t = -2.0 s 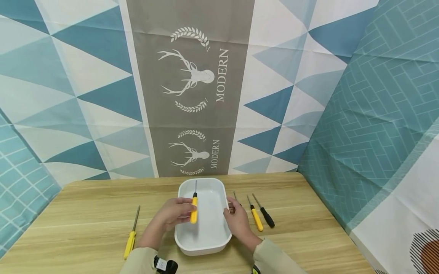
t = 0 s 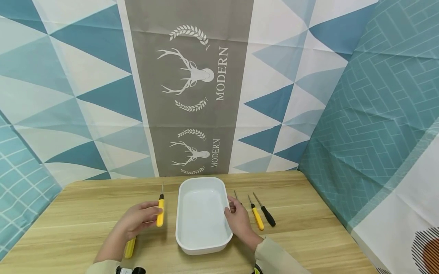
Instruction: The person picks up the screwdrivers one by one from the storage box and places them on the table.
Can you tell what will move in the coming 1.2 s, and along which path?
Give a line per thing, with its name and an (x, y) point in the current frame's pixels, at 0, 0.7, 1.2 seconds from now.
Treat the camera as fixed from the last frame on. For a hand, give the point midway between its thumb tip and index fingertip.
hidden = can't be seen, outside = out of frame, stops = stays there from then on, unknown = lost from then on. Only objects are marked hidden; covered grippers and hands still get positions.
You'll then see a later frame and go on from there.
yellow screwdriver with black collar: (161, 209) (141, 216) (130, 222)
left hand: (155, 210) (133, 218) (122, 223)

